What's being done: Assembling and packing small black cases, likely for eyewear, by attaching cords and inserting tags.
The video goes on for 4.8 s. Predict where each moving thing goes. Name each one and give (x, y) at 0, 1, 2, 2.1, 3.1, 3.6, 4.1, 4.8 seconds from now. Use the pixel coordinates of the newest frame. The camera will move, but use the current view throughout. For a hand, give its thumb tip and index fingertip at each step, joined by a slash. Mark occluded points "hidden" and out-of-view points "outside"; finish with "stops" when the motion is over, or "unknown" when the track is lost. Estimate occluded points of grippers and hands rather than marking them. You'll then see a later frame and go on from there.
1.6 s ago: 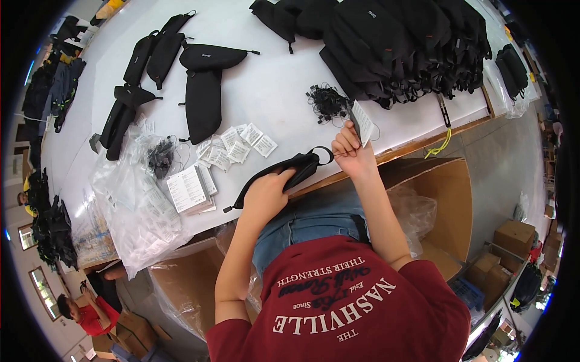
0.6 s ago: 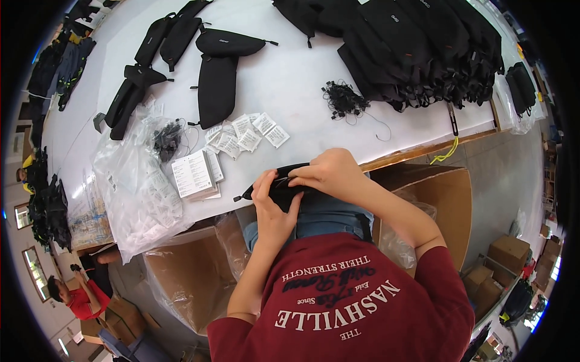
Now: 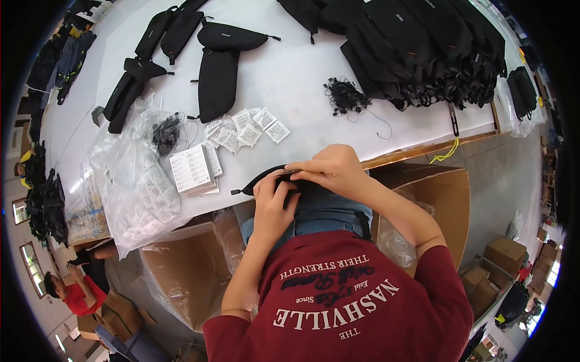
black zippered pouch: (279, 181) (294, 177) (279, 159) (276, 158) (259, 166) (250, 170) (303, 183) (274, 172)
left hand: (297, 195)/(291, 185) (288, 152)/(283, 145) (251, 158)/(227, 142) (251, 164)/(248, 144) (245, 170)/(256, 155) (229, 173)/(242, 155) (297, 184)/(299, 167) (260, 160)/(276, 158)
right hand: (297, 177)/(291, 166) (316, 184)/(318, 177) (310, 175)/(311, 166) (307, 176)/(309, 166) (334, 153)/(329, 159) (334, 168)/(334, 166) (320, 146)/(315, 130) (299, 203)/(301, 196)

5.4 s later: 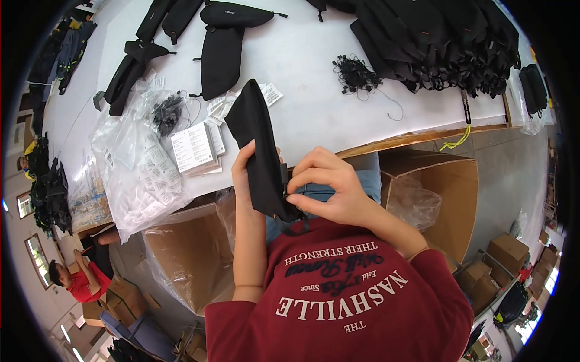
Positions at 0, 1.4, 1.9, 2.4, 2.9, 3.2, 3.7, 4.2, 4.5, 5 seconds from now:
black zippered pouch: (259, 152) (301, 168) (456, 87) (528, 72) (499, 59) hidden hidden hidden hidden hidden
black and white hang tag: hidden hidden hidden hidden hidden (189, 145) (186, 149) (267, 144) (283, 141) (290, 150)
thin black tag cord: (395, 106) (395, 106) (395, 106) (395, 106) (395, 106) (399, 106) (390, 92) (360, 110) (331, 129) (329, 136)
left hand: (255, 144)/(265, 141) (255, 174)/(255, 154) (259, 149)/(263, 142) (263, 142)/(267, 143) (253, 144)/(256, 144) (183, 152)/(166, 149) (188, 158)/(163, 161) (257, 141)/(248, 126) (303, 147)/(282, 123) (295, 147)/(288, 145)
right hand: (295, 200)/(295, 194) (344, 174)/(321, 149) (481, 136)/(482, 109) (523, 83)/(529, 82) (501, 91)/(503, 84) (404, 120)/(408, 113) (393, 96)/(396, 94) (372, 74)/(373, 79) (322, 133)/(324, 127) (316, 137)/(318, 128)

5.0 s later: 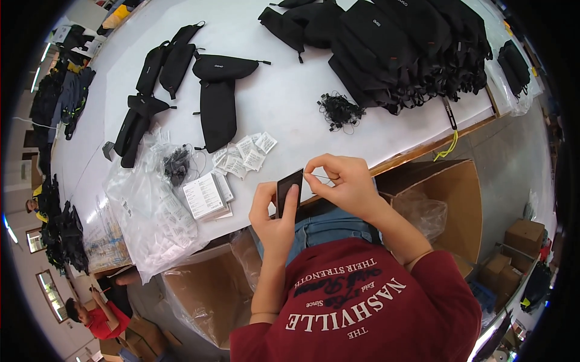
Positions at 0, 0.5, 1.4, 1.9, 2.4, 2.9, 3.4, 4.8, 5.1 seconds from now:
black zippered pouch: (224, 67) (224, 67) (224, 67) (224, 67) (224, 70) (266, 27) (274, 123) (274, 154) (274, 154)
black and white hang tag: (289, 192) (301, 204) (308, 216) (303, 194) (302, 178) (302, 181) (308, 203) (303, 171) (305, 166)
thin black tag cord: (318, 177) (318, 184) (310, 198) (304, 188) (303, 153) (309, 160) (314, 185) (293, 187) (298, 189)
left hand: (293, 189)/(286, 188) (309, 201)/(304, 189) (305, 199)/(305, 198) (297, 190)/(297, 190) (215, 75)/(194, 82) (253, 49)/(246, 41) (252, 163)/(262, 151) (270, 196)/(271, 192) (285, 196)/(288, 195)
right hand: (309, 178)/(310, 171) (319, 188)/(318, 176) (314, 202)/(315, 194) (311, 188)/(313, 193) (311, 155)/(313, 165) (314, 164)/(315, 174) (325, 193)/(328, 199) (315, 182)/(316, 177) (312, 183)/(313, 177)

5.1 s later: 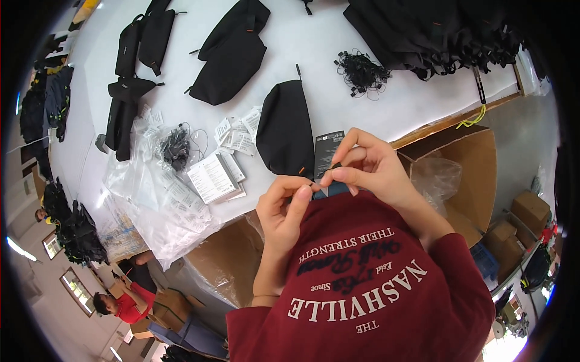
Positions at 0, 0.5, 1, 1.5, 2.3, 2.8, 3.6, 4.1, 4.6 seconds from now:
black zippered pouch: (285, 129) (285, 129) (285, 129) (290, 134) (296, 159) (301, 177) (300, 159) stops
black and white hang tag: (329, 152) (330, 153) (337, 156) (338, 171) hidden hidden (360, 158) (392, 181) (424, 114)
thin black tag cord: (322, 181) (323, 181) (323, 187) (341, 213) hidden hidden hidden hidden (383, 127)
left hand: (306, 186)/(309, 183) (315, 183)/(316, 185) (321, 184)/(312, 183) (335, 212)/(330, 207) (285, 180)/(292, 177) (292, 192)/(300, 181) (300, 185)/(309, 169) (298, 177)/(286, 169) (298, 179)/(290, 169)
right hand: (338, 174)/(339, 165) (326, 173)/(328, 179) (330, 187)/(339, 183) (327, 128)/(322, 135) (322, 164)/(330, 160) (318, 174)/(322, 169) (356, 166)/(353, 143) (395, 167)/(386, 140) (431, 123)/(410, 115)

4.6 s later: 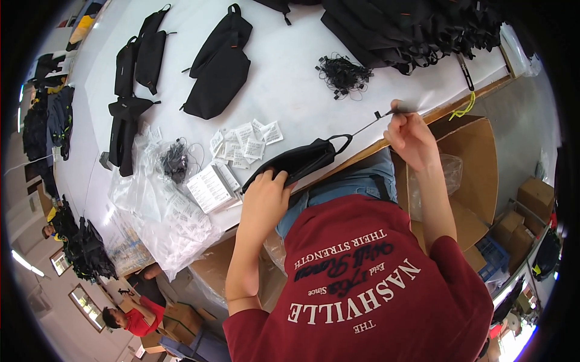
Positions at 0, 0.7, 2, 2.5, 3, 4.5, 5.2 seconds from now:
black and white hang tag: (405, 108) (387, 79) (351, 86) (358, 86) (307, 123) hidden hidden
thin black tag cord: (365, 126) (356, 118) (352, 125) (361, 124) hidden hidden hidden
left hand: (291, 185)/(283, 175) (293, 189)/(287, 177) (294, 189)/(288, 178) (291, 184)/(286, 170) (289, 186)/(283, 169) (278, 152)/(272, 148) (294, 172)/(283, 162)
right hand: (412, 115)/(392, 110) (398, 73)/(381, 75) (355, 76)/(351, 94) (363, 77)/(359, 83) (320, 121)/(318, 122) (322, 175)/(333, 161) (318, 172)/(338, 159)

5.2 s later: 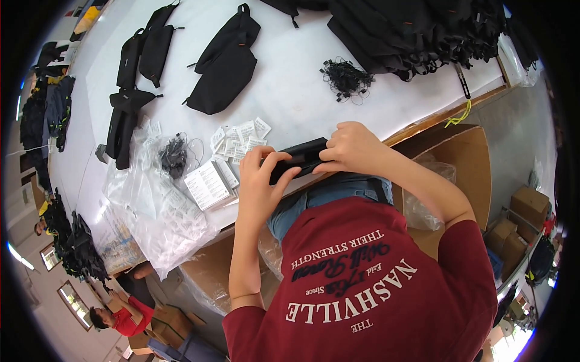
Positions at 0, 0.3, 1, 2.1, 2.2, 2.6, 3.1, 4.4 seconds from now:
black zippered pouch: (299, 158) (298, 158) (304, 157) (268, 164) (275, 163) (301, 172) (264, 158) (324, 159)
left hand: (296, 171)/(285, 159) (302, 174)/(295, 164) (307, 167)/(303, 157) (267, 169)/(270, 154) (275, 170)/(277, 155) (297, 174)/(310, 168) (259, 155)/(272, 153) (273, 169)/(268, 153)
right hand: (318, 172)/(339, 160) (319, 163)/(328, 154) (326, 145)/(332, 147) (317, 193)/(324, 187) (319, 170)/(315, 165) (310, 126)/(306, 109) (308, 203)/(308, 199) (365, 160)/(352, 141)

